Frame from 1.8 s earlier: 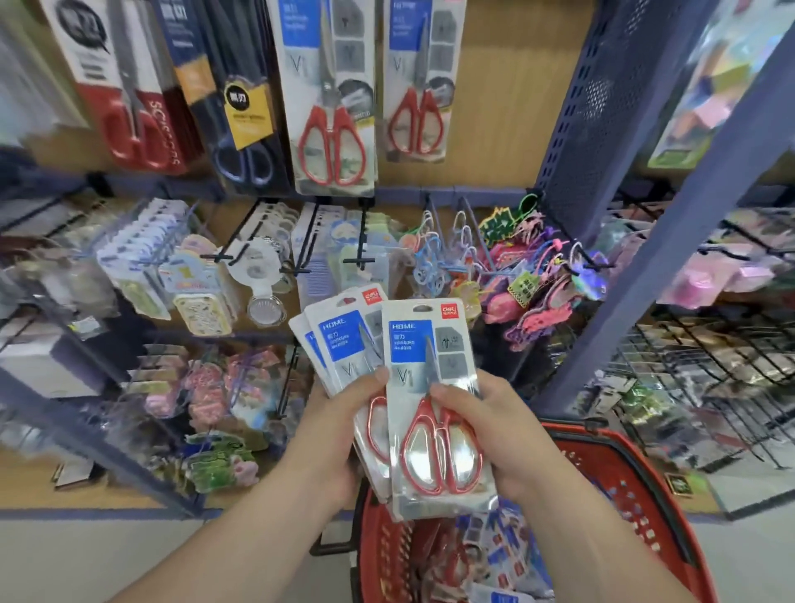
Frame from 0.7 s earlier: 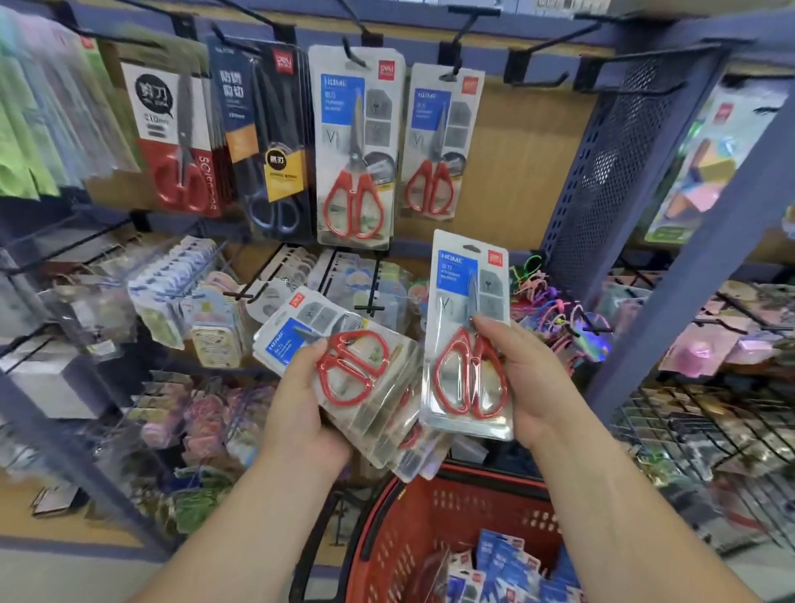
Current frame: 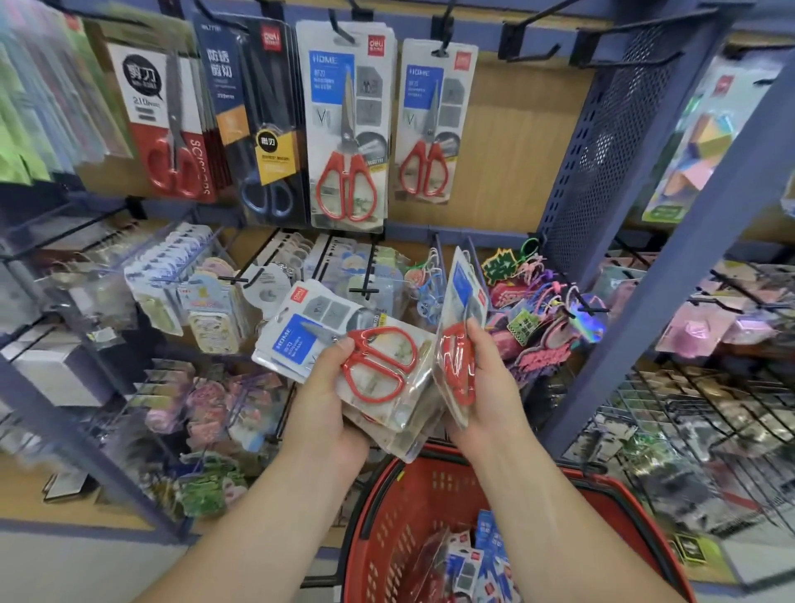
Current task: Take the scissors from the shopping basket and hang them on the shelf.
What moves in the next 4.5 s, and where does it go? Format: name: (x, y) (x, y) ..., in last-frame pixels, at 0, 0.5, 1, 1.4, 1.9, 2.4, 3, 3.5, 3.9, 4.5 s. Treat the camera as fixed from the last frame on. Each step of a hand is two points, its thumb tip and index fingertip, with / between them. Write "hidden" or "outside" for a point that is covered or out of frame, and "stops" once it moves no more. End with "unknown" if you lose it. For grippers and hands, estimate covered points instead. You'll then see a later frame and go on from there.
red scissors pack: (460, 336) (482, 261) (443, 134) (433, 129) (442, 74) (442, 74) (442, 74) hidden hidden hidden
red scissors pack: (348, 354) (296, 316) (290, 274) (298, 251) (325, 256) (415, 223) (449, 213) (456, 137) (437, 126) (434, 110)
red scissors pack: hidden hidden hidden hidden hidden hidden (353, 264) (328, 245) (314, 235) (342, 238)
stack of red scissors packs: (355, 370) (307, 331) (300, 294) (305, 272) (329, 280) (350, 271) (350, 284) (326, 268) (314, 264) (338, 275)
left hand: (360, 339)/(373, 335) (311, 297)/(330, 294) (297, 261)/(311, 256) (305, 235)/(297, 231) (334, 250)/(327, 246) (406, 264)/(363, 235) (388, 276)/(345, 247) (359, 261)/(305, 230) (345, 262)/(303, 225) (373, 274)/(340, 236)
right hand: (460, 319)/(432, 318) (487, 257)/(482, 241) (445, 142)/(445, 126) (435, 129)/(438, 144) (375, 207)/(388, 195) (418, 277)/(437, 253) (477, 263)/(471, 253) (476, 187)/(476, 192) (449, 164)/(445, 194) (366, 298)/(383, 248)

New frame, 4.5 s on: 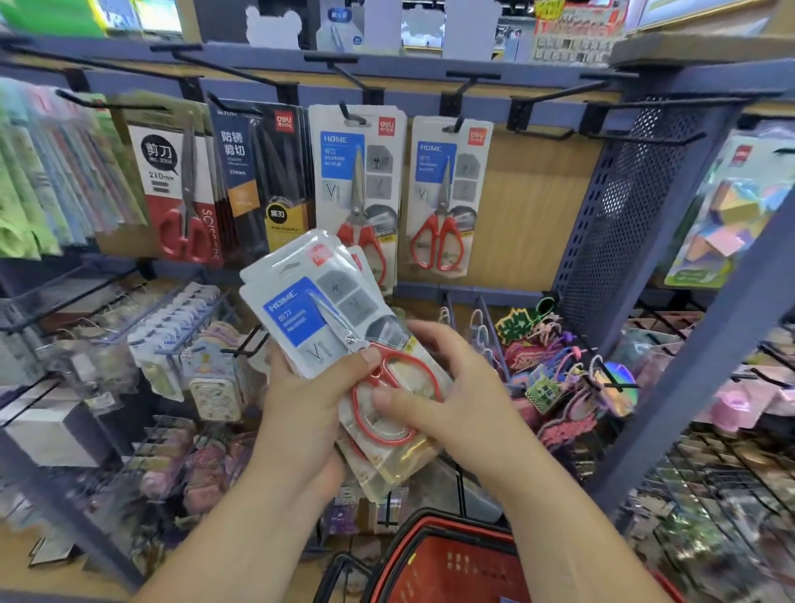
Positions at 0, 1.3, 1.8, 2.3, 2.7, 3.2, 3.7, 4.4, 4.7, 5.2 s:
red scissors pack: (348, 351) (467, 233) (444, 210) (453, 193) (453, 193) (453, 193) hidden hidden hidden hidden
red scissors pack: hidden (335, 398) (330, 378) (339, 372) (398, 391) (492, 359) (478, 233) (447, 202) (451, 192) (451, 192)
red scissors pack: hidden hidden hidden hidden hidden hidden (343, 373) (336, 363) (343, 373) (388, 369)
stack of red scissors packs: (344, 361) (321, 370) (320, 360) (329, 359) (362, 375) (361, 370) (331, 354) (326, 348) (333, 354) (359, 359)
left hand: (383, 363)/(347, 316) (355, 373)/(309, 331) (348, 362)/(306, 319) (359, 360)/(317, 317) (398, 369)/(361, 330) (401, 369)/(359, 330) (356, 353)/(320, 312) (350, 345)/(316, 302) (363, 353)/(328, 302) (400, 354)/(357, 315)
right hand: (375, 396)/(393, 333) (467, 282)/(478, 275) (444, 249)/(454, 268) (440, 309)/(454, 316) (379, 431)/(418, 372) (457, 377)/(464, 377) (485, 283)/(488, 285) (457, 238)/(484, 241) (442, 293)/(468, 282) (383, 438)/(427, 359)

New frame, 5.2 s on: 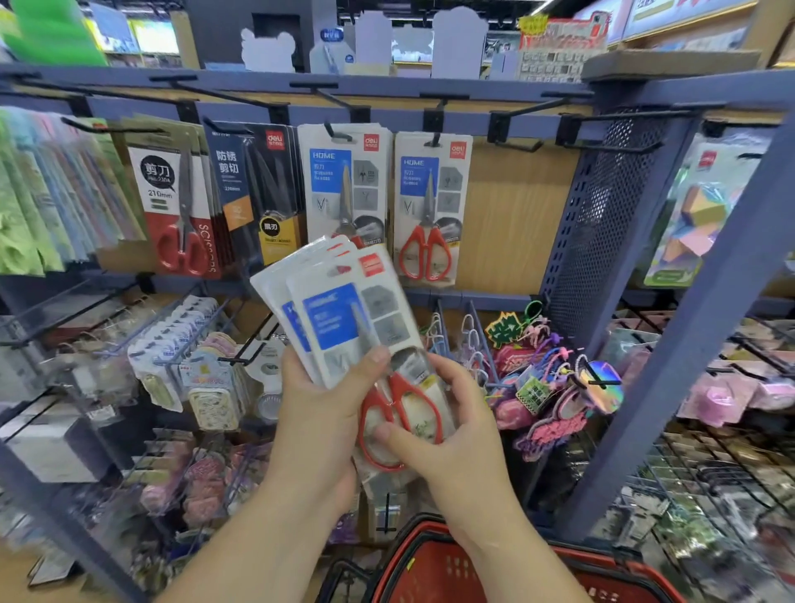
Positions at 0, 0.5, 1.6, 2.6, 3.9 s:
red scissors pack: (373, 367) (423, 341) (430, 219) (432, 189) hidden
red scissors pack: hidden (335, 377) (311, 366) (428, 344) (429, 227)
red scissors pack: hidden hidden hidden (351, 353) (303, 355)
stack of red scissors packs: (348, 361) (335, 364) (311, 354) (350, 360) (306, 353)
left hand: (385, 354)/(346, 320) (372, 373)/(348, 329) (326, 360)/(311, 317) (383, 364)/(368, 326) (315, 350)/(298, 313)
right hand: (371, 435)/(413, 359) (418, 380)/(431, 355) (416, 250)/(447, 253) (403, 387)/(433, 372) (438, 274)/(444, 276)

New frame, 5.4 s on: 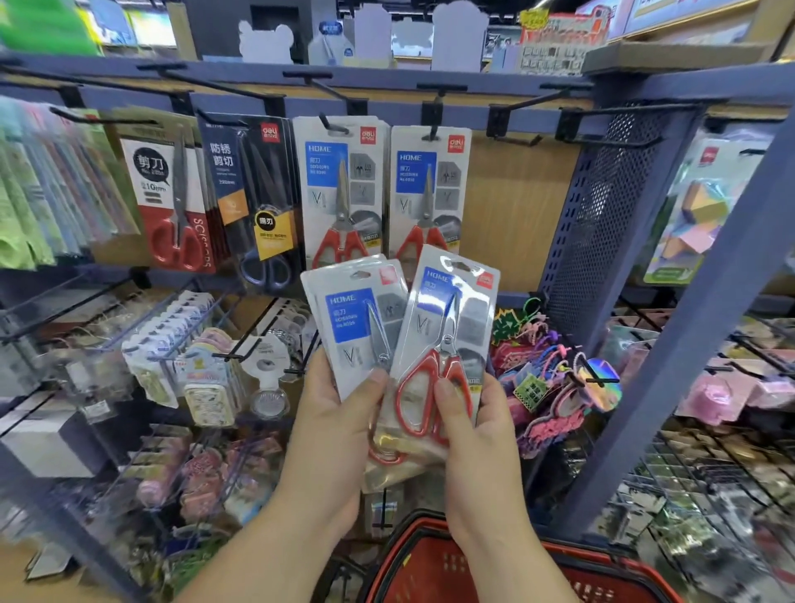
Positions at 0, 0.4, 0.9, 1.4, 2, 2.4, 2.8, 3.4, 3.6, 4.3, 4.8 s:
red scissors pack: (439, 352) (433, 256) (421, 222) (426, 196) (426, 196) (426, 196) (426, 196) hidden hidden hidden hidden
red scissors pack: (360, 342) (326, 345) (309, 342) (310, 340) (417, 351) (447, 340) (457, 261) (460, 227) (471, 235) (471, 234) (459, 226)
stack of red scissors packs: (358, 354) (318, 347) (303, 344) (302, 342) (346, 338) (369, 332) (325, 311) (349, 272) (400, 235) (403, 227) (420, 214)
left hand: (381, 374)/(372, 335) (329, 350)/(313, 307) (313, 346)/(299, 307) (308, 340)/(294, 302) (378, 364)/(373, 324) (391, 372)/(385, 326) (314, 326)/(326, 309) (322, 282)/(342, 283) (360, 249)/(382, 256) (373, 232)/(390, 238) (399, 233)/(410, 246)
right hand: (436, 386)/(444, 362) (438, 299)/(450, 288) (423, 251)/(431, 258) (442, 265)/(467, 265) (401, 386)/(418, 363) (442, 372)/(454, 347) (470, 306)/(477, 284) (476, 267)/(480, 269) (486, 279)/(485, 277) (491, 280)/(482, 284) (458, 258)/(450, 281)

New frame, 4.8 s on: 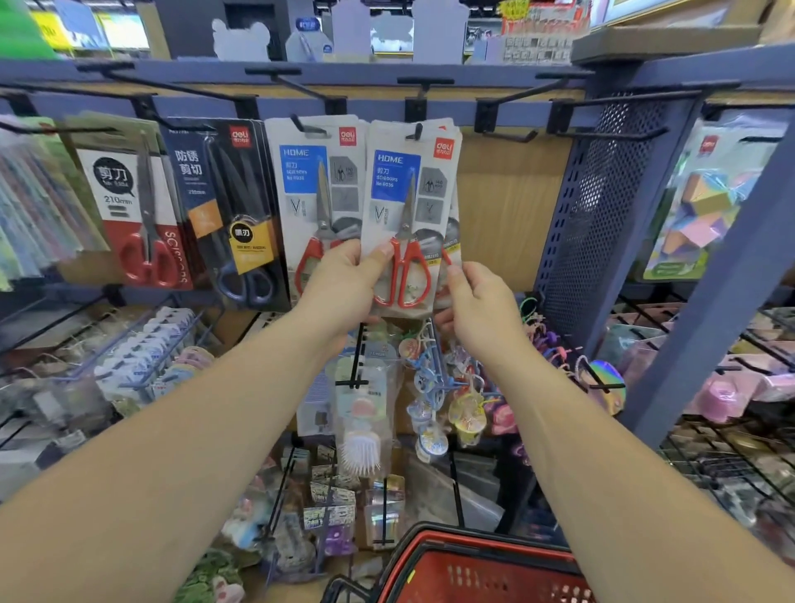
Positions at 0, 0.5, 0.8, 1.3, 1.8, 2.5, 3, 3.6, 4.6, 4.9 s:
left hand: (387, 240)/(399, 253) (378, 278)/(364, 305) (353, 453)/(338, 436) outside outside outside outside outside outside outside
right hand: (451, 264)/(443, 289) (439, 285)/(450, 294) (476, 439)/(480, 446) outside outside outside outside outside outside outside

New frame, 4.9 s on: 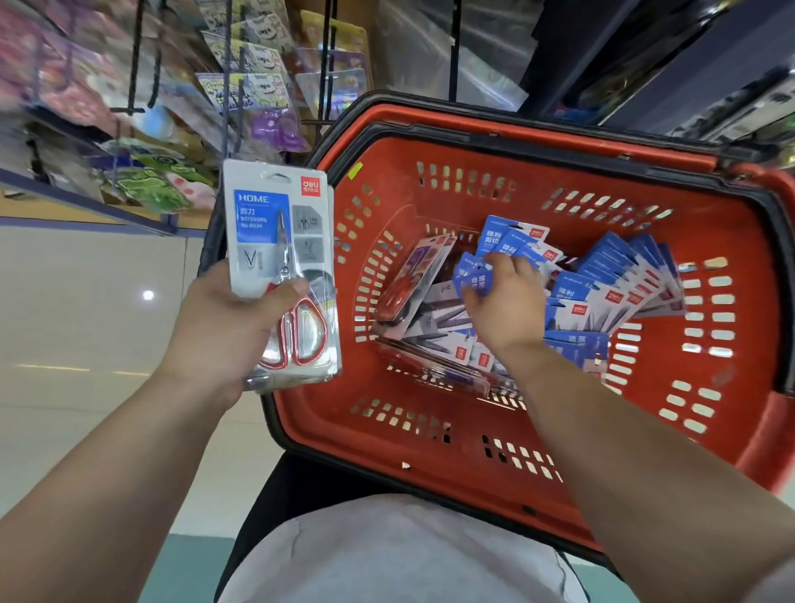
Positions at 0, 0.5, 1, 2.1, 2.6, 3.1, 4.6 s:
red scissors packs: (283, 274) (262, 278) (293, 300) (349, 281) (338, 279) (368, 238) (414, 368)
small red scissors pack: (414, 283) (405, 281) (423, 265) (375, 309) (361, 301) (383, 269) hidden
red scissors pack: (432, 367) (432, 367) (432, 367) (440, 366) (440, 356) (516, 334) (497, 361)
left hand: (307, 279)/(299, 258) (274, 285)/(272, 259) (307, 298)/(304, 277) (387, 307)/(377, 272) (372, 307)/(364, 267) (394, 269)/(381, 220) (449, 302)/(488, 311)
right hand: (468, 287)/(487, 262) (399, 280)/(414, 293) (452, 289)/(451, 297) (474, 390)/(496, 390) (478, 351)/(479, 330) (573, 284)/(579, 293) (520, 349)/(510, 293)

